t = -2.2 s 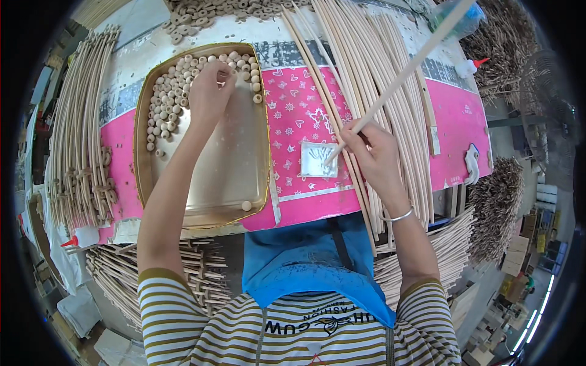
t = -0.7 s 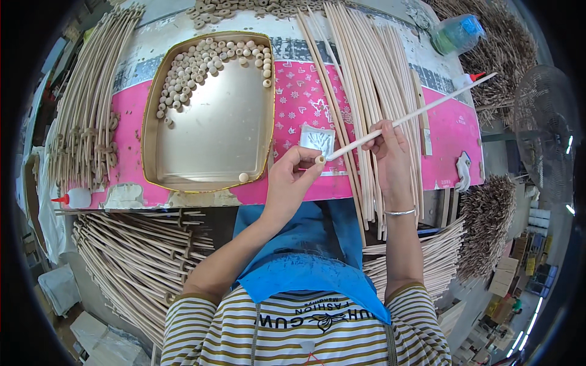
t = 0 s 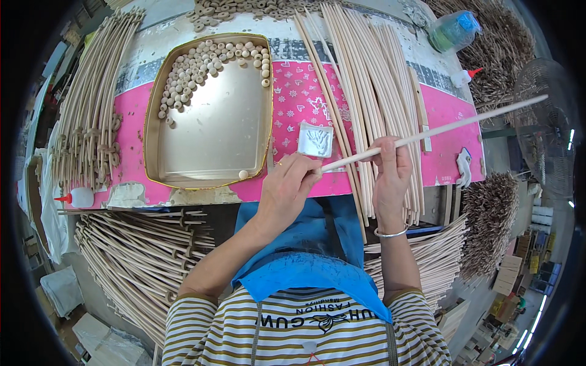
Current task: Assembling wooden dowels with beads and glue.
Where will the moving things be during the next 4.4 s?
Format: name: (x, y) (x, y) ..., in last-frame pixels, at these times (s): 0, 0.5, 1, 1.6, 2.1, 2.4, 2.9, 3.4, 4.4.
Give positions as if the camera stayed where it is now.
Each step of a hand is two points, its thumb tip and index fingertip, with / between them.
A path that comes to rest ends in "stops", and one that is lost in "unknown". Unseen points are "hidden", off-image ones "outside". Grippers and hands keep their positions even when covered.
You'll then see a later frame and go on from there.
long wooden dowel: (432, 133) (445, 176) (395, 207) hidden hidden hidden hidden hidden hidden
round wooden bead: (318, 170) (316, 150) (275, 108) hidden hidden hidden hidden hidden hidden
long wooden dowel: hidden hidden hidden hidden hidden hidden (413, 80) (331, 54) (393, 85)
round wooden bead: hidden hidden hidden hidden hidden hidden hidden (311, 182) (313, 153)
left hand: (317, 175)/(314, 168) (318, 155)/(319, 143) (272, 98)/(281, 89) (389, 171)/(392, 151) (331, 209)/(339, 195) (249, 111)/(254, 100) (243, 67)/(240, 62) (313, 188)/(314, 175) (314, 157)/(313, 149)
right hand: (389, 140)/(376, 144) (393, 157)/(379, 156) (411, 232)/(423, 222) (415, 276)/(415, 274) (392, 174)/(394, 172) (386, 169)/(390, 171) (378, 127)/(375, 129) (309, 109)/(312, 110) (366, 105)/(356, 112)

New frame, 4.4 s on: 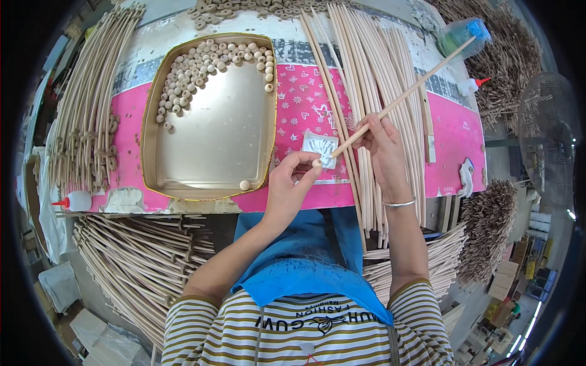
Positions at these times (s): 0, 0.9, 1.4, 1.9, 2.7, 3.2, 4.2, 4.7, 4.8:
long wooden dowel: (403, 97) (427, 119) (448, 168) (388, 199) (445, 271) hidden hidden hidden hidden
long wooden dowel: hidden hidden hidden hidden hidden hidden (362, 65) (376, 76) (404, 80)
round wooden bead: hidden hidden hidden hidden hidden hidden (274, 125) (308, 184) (306, 175)
left hand: (318, 168)/(317, 159) (318, 175)/(316, 164) (323, 177)/(322, 164) (287, 138)/(287, 117) (376, 200)/(383, 184) (305, 188)/(315, 175) (270, 130)/(273, 118) (307, 191)/(310, 179) (307, 181)/(308, 171)
right hand: (374, 116)/(363, 123) (373, 139)/(362, 142) (391, 163)/(380, 161) (412, 229)/(431, 217) (422, 283)/(423, 284) (393, 172)/(394, 171) (321, 113)/(325, 113) (344, 113)/(344, 116) (366, 108)/(361, 113)

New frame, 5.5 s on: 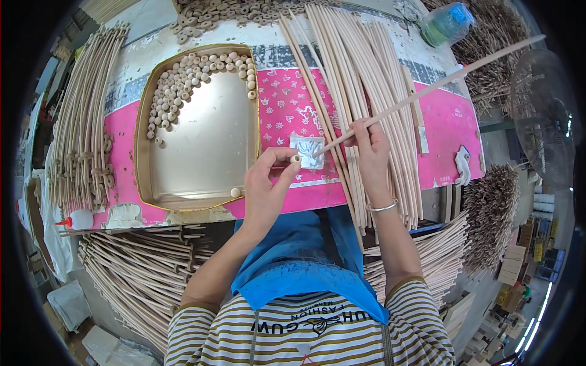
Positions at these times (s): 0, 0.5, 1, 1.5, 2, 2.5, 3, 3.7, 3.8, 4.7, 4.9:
long wooden dowel: (425, 91) (417, 111) (409, 112) (411, 115) (425, 124) (402, 171) (374, 205) (458, 260) hidden hidden hidden
round wooden bead: (296, 159) (300, 149) (305, 154) (307, 157) (301, 162) (291, 137) (243, 103) hidden hidden hidden hidden
long wooden dowel: hidden hidden hidden hidden hidden hidden hidden hidden hidden (405, 77) (357, 69)
left hand: (296, 164)/(294, 156) (300, 155)/(300, 147) (307, 159)/(306, 151) (308, 162)/(307, 156) (301, 164)/(300, 155) (311, 140)/(307, 122) (237, 93)/(252, 87) (348, 189)/(355, 174) (339, 195)/(345, 180) (202, 82)/(201, 76) (224, 86)/(222, 83)
right hand: (359, 122)/(353, 126) (392, 114)/(377, 117) (384, 117)/(370, 122) (381, 121)/(367, 127) (380, 132)/(367, 136) (375, 166)/(363, 164) (396, 232)/(398, 226) (441, 268)/(446, 268) (448, 238)/(454, 234) (358, 127)/(355, 129) (323, 117)/(323, 118)

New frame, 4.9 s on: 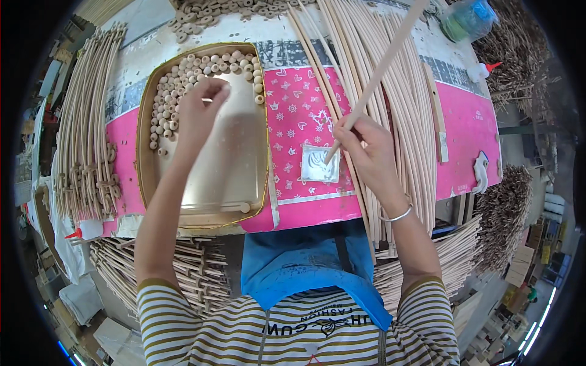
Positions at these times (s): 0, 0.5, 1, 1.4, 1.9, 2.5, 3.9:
long wooden dowel: (377, 75) (335, 68) (417, 84) (418, 101) (430, 106) (460, 142) hidden
round wooden bead: hidden (269, 163) (298, 169) (321, 173) (322, 179) (309, 180) hidden
left hand: (227, 91)/(226, 87) (268, 165)/(271, 153) (295, 172)/(300, 161) (317, 177)/(323, 168) (318, 182)/(322, 174) (309, 183)/(311, 178) (402, 195)/(401, 169)
right hand: (338, 131)/(339, 130) (311, 134)/(320, 134) (379, 114)/(367, 121) (391, 118)/(377, 126) (388, 130)/(374, 136) (381, 157)/(369, 159) (428, 278)/(428, 276)

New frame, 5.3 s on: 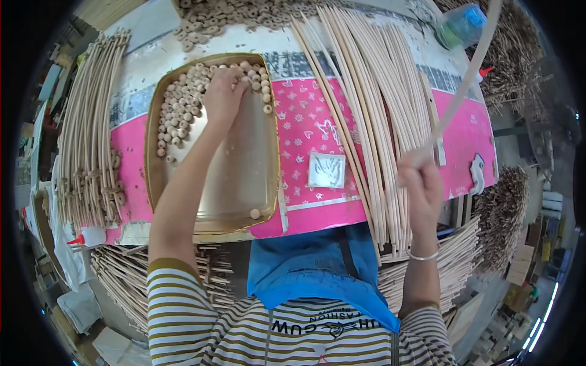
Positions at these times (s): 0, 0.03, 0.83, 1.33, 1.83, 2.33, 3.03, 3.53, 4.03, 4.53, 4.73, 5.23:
long wooden dowel: (458, 99) (444, 105) (344, 77) (357, 91) (445, 117) (439, 133) (455, 178) (406, 217) (401, 239) (470, 269) hidden hidden
round wooden bead: hidden hidden (324, 202) (318, 186) (325, 182) (330, 189) (324, 186) (299, 163) (333, 134) hidden hidden hidden
left hand: (246, 85)/(241, 80) (247, 86)/(243, 80) (326, 207)/(326, 196) (320, 191)/(320, 181) (323, 185)/(325, 176) (327, 193)/(332, 180) (325, 190)/(328, 175) (316, 167)/(315, 145) (339, 126)/(349, 115) (374, 210)/(380, 194) (358, 219)/(362, 203) (252, 127)/(255, 113)
right hand: (405, 166)/(403, 160) (393, 162)/(391, 158) (319, 127)/(324, 124) (335, 134)/(338, 137) (408, 132)/(395, 138) (408, 144)/(392, 152) (409, 175)/(396, 174) (430, 241)/(446, 226) (409, 263)/(409, 257) (452, 274)/(456, 275) (448, 221)/(452, 215) (425, 188)/(431, 185)

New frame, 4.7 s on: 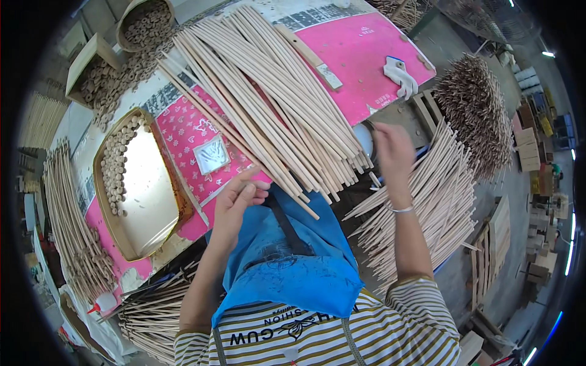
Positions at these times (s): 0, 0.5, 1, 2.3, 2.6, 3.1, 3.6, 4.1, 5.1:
long wooden dowel: hidden hidden (241, 43) (237, 51) (242, 63) (240, 61) (275, 67) (276, 143) hidden
round wooden bead: hidden hidden hidden (210, 168) (214, 166) (214, 172) (208, 173) (158, 180) hidden
left hand: (252, 185)/(257, 168) (150, 161)/(150, 149) (150, 130)/(148, 126) (207, 173)/(212, 162) (207, 170)/(213, 159) (208, 175)/(215, 165) (203, 175)/(208, 168) (163, 172)/(164, 162) (245, 162)/(250, 147)
right hand: (383, 136)/(384, 127) (333, 118)/(339, 112) (228, 110)/(231, 111) (223, 105)/(223, 114) (230, 99)/(227, 112) (223, 110)/(222, 124) (223, 129)/(222, 135) (315, 143)/(318, 115) (441, 203)/(448, 202)

